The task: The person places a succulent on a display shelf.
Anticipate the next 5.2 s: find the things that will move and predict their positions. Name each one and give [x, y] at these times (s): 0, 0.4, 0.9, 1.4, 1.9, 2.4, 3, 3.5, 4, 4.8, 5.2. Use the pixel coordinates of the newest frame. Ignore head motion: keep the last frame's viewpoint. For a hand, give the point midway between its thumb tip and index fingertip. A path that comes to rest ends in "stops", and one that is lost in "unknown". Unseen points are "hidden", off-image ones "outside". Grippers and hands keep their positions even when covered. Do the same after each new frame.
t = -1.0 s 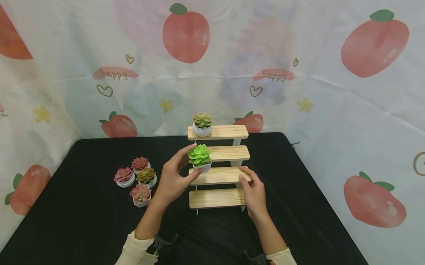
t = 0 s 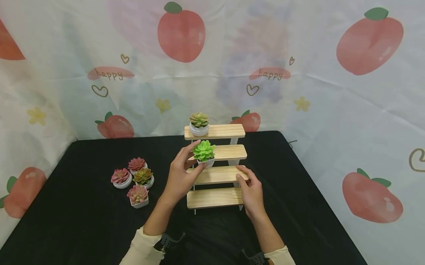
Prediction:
bright green succulent in square white pot: [205, 153] [207, 152] [208, 150] [213, 149] [215, 144] [217, 138] [221, 135] [223, 130] [223, 128] [229, 121] [230, 121]
left hand: [212, 153] [214, 151] [215, 150] [220, 150] [223, 145] [223, 139] [228, 135] [229, 130] [229, 127] [235, 120] [237, 119]

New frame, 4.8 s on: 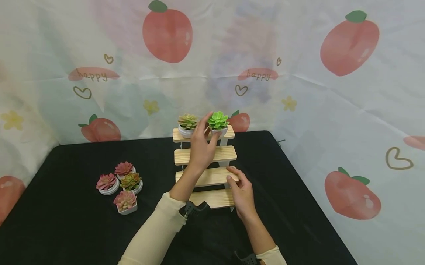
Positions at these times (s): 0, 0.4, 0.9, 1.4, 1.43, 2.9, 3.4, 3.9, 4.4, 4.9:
left hand: [225, 122] [226, 121] [227, 120] [228, 120] [228, 120] [226, 129] [225, 142] [218, 167] [200, 179] [164, 184]

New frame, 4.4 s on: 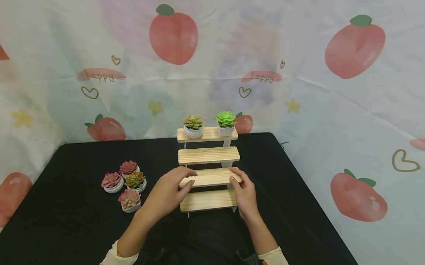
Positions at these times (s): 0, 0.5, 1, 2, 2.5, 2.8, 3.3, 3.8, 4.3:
left hand: [203, 178] [168, 183] [151, 190] [140, 198] [141, 197] [141, 199] [141, 200] [138, 198] [136, 196]

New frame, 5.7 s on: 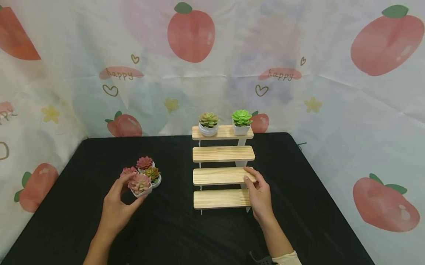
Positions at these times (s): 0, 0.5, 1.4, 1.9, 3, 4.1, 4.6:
pale pink succulent in square white pot: [140, 185] [140, 181] [141, 178] [143, 176] [149, 172] stops
left hand: [149, 184] [149, 181] [150, 178] [151, 176] [157, 173] stops

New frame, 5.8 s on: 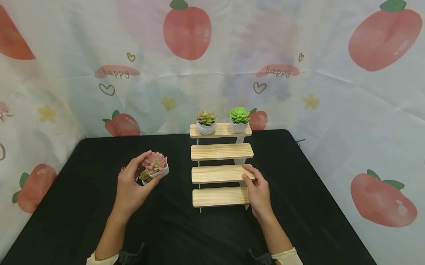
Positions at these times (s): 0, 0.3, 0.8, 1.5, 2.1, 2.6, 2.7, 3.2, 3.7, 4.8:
pale pink succulent in square white pot: [156, 164] [157, 163] [161, 161] [165, 156] [170, 154] [174, 152] [175, 152] [179, 151] [181, 150] [191, 149]
left hand: [164, 165] [166, 164] [169, 161] [172, 156] [178, 154] [183, 153] [183, 153] [187, 151] [189, 151] [199, 149]

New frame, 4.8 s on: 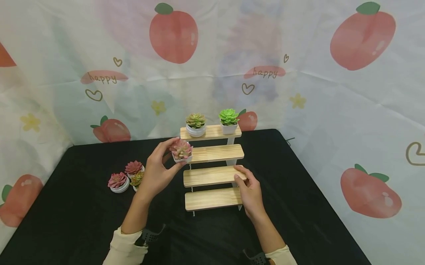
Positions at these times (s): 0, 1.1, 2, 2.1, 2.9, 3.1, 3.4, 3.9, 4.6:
pale pink succulent in square white pot: [181, 152] [190, 150] [198, 149] stops
left hand: [190, 152] [198, 150] [206, 148] stops

